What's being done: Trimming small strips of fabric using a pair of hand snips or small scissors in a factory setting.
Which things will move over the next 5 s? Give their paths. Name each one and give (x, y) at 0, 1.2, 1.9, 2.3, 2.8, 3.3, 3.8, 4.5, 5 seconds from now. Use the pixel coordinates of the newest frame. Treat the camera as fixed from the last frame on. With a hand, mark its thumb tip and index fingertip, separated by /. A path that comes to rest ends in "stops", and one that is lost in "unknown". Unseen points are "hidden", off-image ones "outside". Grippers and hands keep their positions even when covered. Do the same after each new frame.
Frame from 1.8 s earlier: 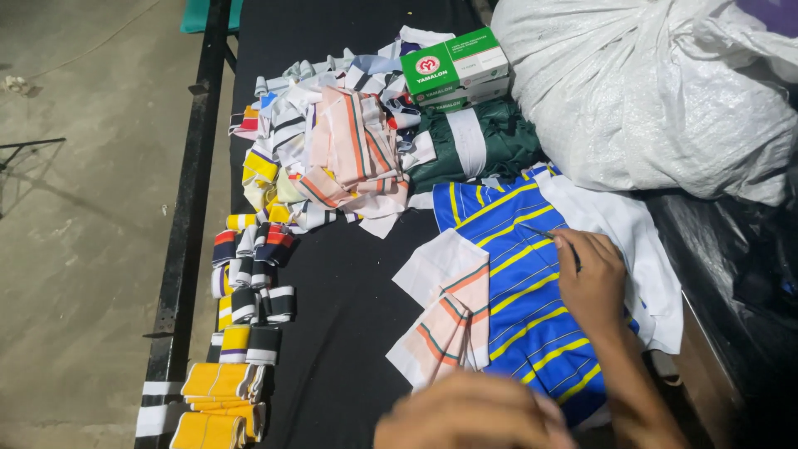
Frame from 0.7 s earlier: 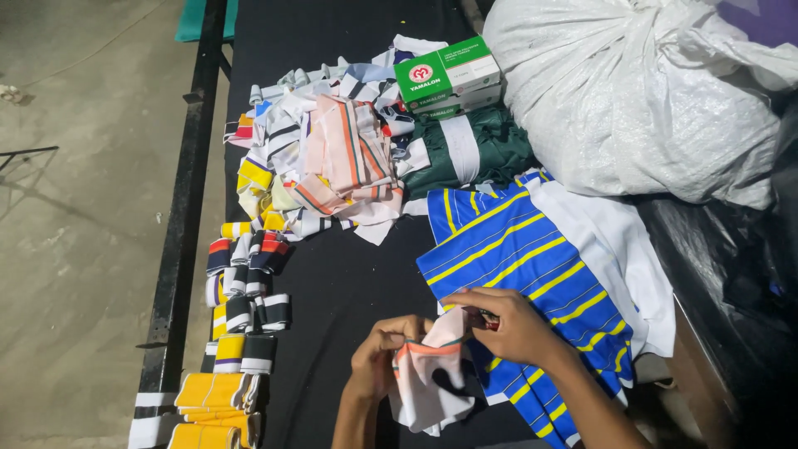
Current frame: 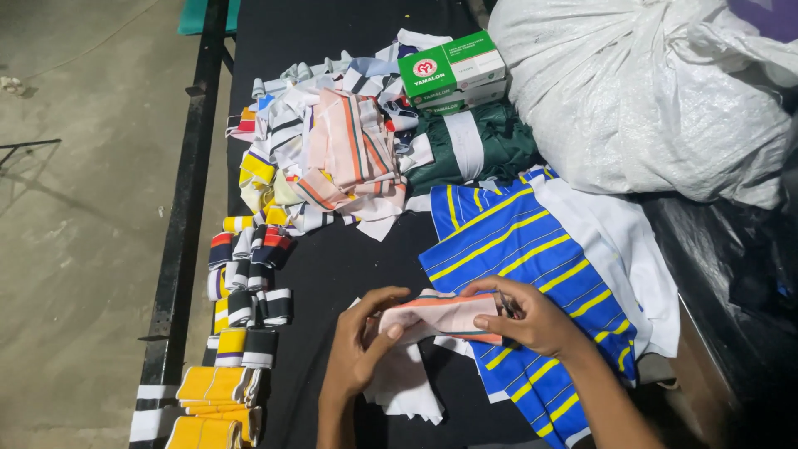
red and green thread snips: (509, 307) (491, 310) (493, 307) (491, 304) (493, 307) (497, 289) (502, 295) (499, 311) (504, 304)
peach fabric strip with orange and green stripes: (426, 334) (414, 344) (419, 338) (419, 337) (420, 339) (410, 337) stops
left hand: (398, 325)/(409, 294) (439, 324)/(462, 326) (455, 338)/(459, 344) (464, 342)/(469, 334) (459, 339)/(466, 346) (461, 336)/(461, 336) (465, 334)/(466, 327) (454, 325)/(462, 321) (451, 320)/(461, 323)
right hand: (476, 321)/(463, 299) (466, 318)/(464, 311) (466, 317)/(467, 313) (464, 313)/(470, 313) (463, 314)/(468, 316) (484, 300)/(473, 306) (483, 297)/(484, 324) (485, 302)/(466, 301) (493, 295)/(471, 294)

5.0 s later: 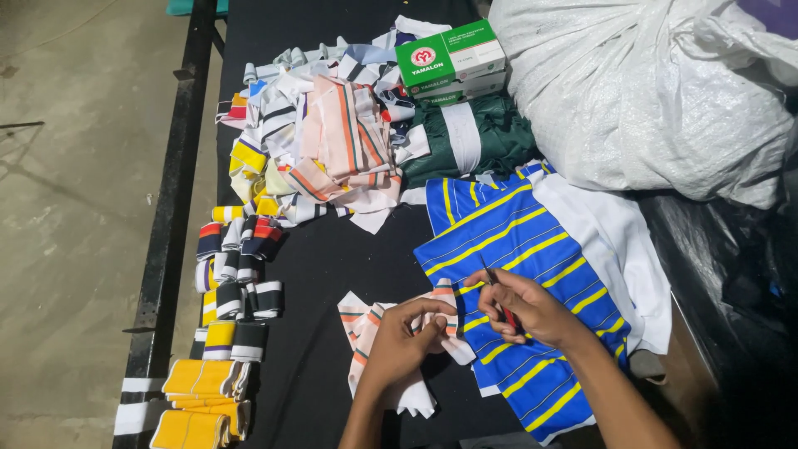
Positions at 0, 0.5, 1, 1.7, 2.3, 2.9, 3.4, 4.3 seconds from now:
red and green thread snips: (500, 298) (479, 299) (466, 301) (490, 316) (491, 314) (472, 320) (463, 331) (470, 328)
peach fabric strip with orange and green stripes: (409, 331) (409, 332) (409, 332) (405, 329) (405, 330) (403, 335) (388, 336) (384, 334)
left hand: (446, 314)/(456, 316) (445, 314)/(457, 316) (447, 313)/(459, 312) (454, 321)/(457, 301) (451, 320)/(457, 299) (453, 314)/(454, 316) (453, 305)/(455, 311) (463, 316)/(463, 317)
right hand: (488, 288)/(466, 287) (466, 307)/(456, 292) (462, 313)/(455, 299) (479, 324)/(483, 340) (481, 322)/(474, 331) (468, 313)/(482, 334) (466, 321)/(479, 340) (475, 311)/(480, 325)

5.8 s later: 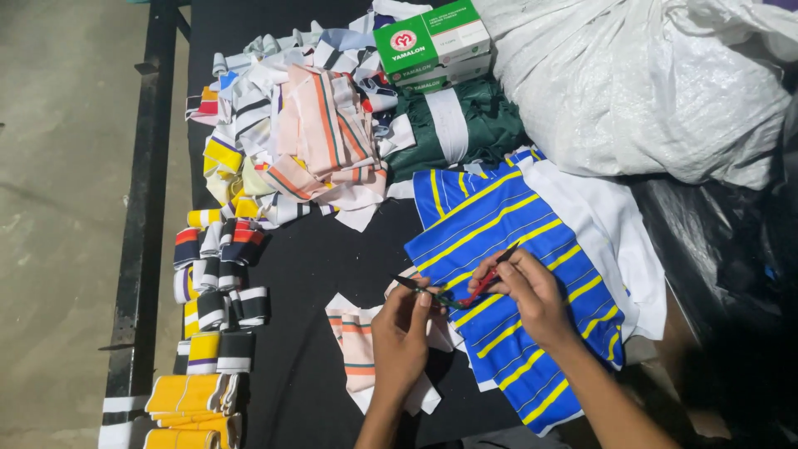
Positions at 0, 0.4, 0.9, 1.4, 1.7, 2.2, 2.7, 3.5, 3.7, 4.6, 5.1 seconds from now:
red and green thread snips: (459, 296) (442, 303) (455, 312) (460, 304) (462, 301) (463, 298) (462, 299) (460, 298) (458, 300) (453, 306) (473, 296)
peach fabric strip with orange and green stripes: (377, 339) (377, 339) (377, 339) (377, 339) (377, 339) (377, 339) (377, 339) (377, 339) (377, 339) (377, 339) (401, 333)
left hand: (423, 295)/(431, 285) (413, 292)/(408, 284) (439, 307)/(435, 282) (463, 322)/(448, 288) (453, 347)/(449, 296) (455, 342)/(451, 301) (450, 332)/(450, 302) (456, 334)/(450, 288) (457, 321)/(455, 284) (460, 327)/(438, 268) (417, 305)/(417, 291)
right hand: (502, 266)/(484, 268) (480, 291)/(469, 292) (473, 294)/(477, 307) (465, 293)/(480, 318) (465, 289)/(481, 317) (469, 286)/(478, 321) (468, 287)/(476, 322) (465, 287)/(477, 321) (465, 287)/(477, 319) (454, 309)/(449, 307) (478, 284)/(462, 276)

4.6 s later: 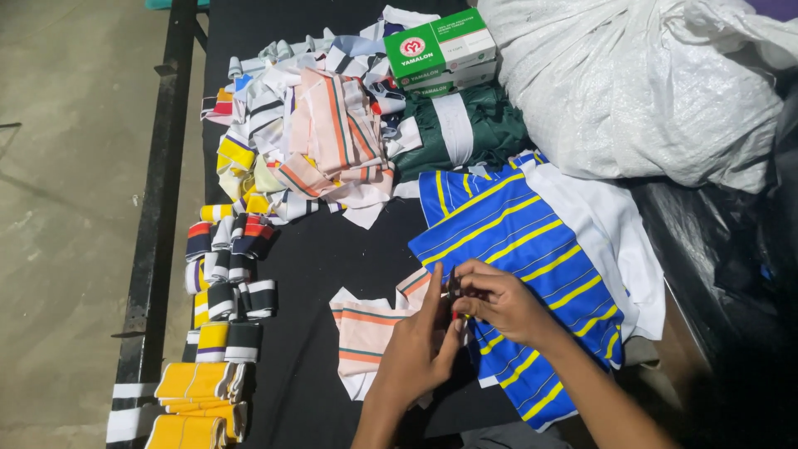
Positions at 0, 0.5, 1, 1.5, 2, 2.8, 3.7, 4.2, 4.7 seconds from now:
red and green thread snips: (454, 303) (474, 294) (484, 298) (494, 296) (487, 300) (489, 288) (469, 316) (466, 313) (476, 313)
peach fabric strip with orange and green stripes: (379, 332) (402, 327) (404, 327) (406, 330) (414, 329) (403, 329) (397, 330) stops
left hand: (460, 323)/(440, 265) (419, 301)/(419, 288) (413, 305)/(409, 305) (434, 305)/(434, 319) (419, 294)/(423, 281) (442, 303)/(447, 297) (407, 286)/(427, 296) (435, 291)/(446, 303) (428, 296)/(434, 293)
right hand: (455, 305)/(450, 304) (478, 282)/(463, 275) (473, 288)/(463, 282) (473, 312)/(467, 301) (459, 312)/(462, 313) (466, 295)/(464, 304) (455, 319)/(466, 337) (458, 314)/(461, 333) (470, 287)/(475, 336)

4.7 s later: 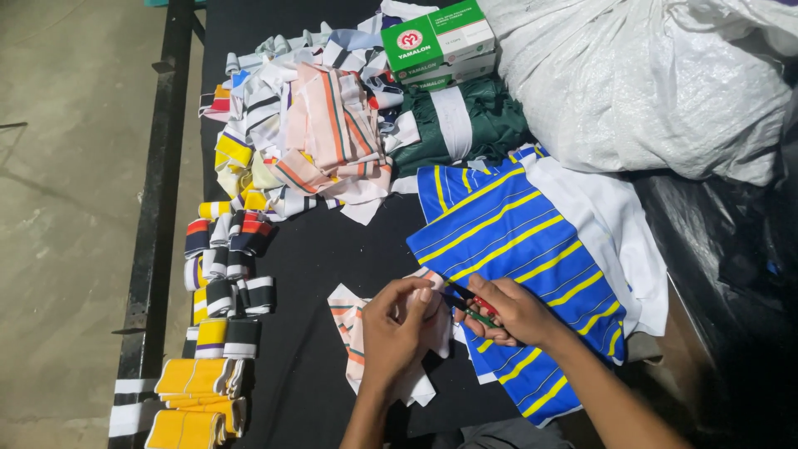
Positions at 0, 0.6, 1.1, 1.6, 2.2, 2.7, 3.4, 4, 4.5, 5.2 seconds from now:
red and green thread snips: (474, 307) (489, 310) (495, 306) (490, 306) stops
left hand: (426, 290)/(432, 286) (428, 301)/(450, 299) (459, 320)/(456, 300) (451, 316)/(453, 304) (455, 324)/(463, 307) (458, 324)/(464, 307) stops
right hand: (468, 281)/(474, 329) (487, 305)/(466, 311) (484, 316)/(470, 308) (479, 318)/(469, 312) (477, 318)/(467, 316) stops

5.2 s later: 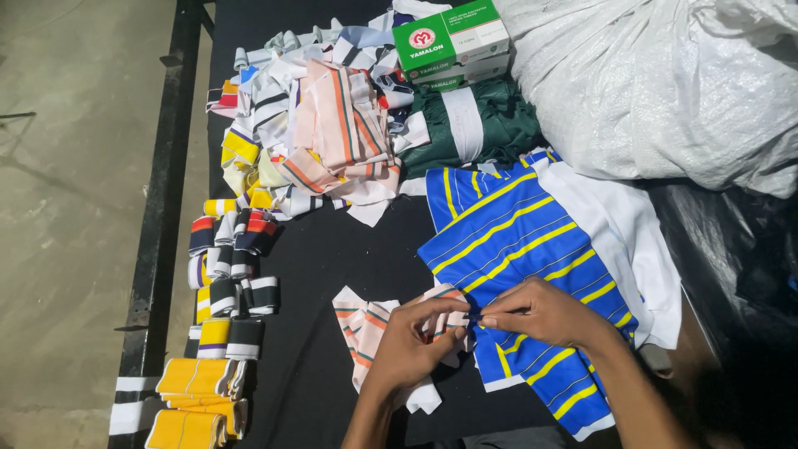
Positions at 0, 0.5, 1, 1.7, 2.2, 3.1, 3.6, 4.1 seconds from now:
right hand: (485, 323)/(474, 325) (482, 325)/(473, 331) (484, 324)/(475, 329) (483, 325)/(480, 337) (483, 326)/(473, 329) (482, 328)/(475, 336) (482, 327)/(487, 343) (482, 327)/(484, 340)

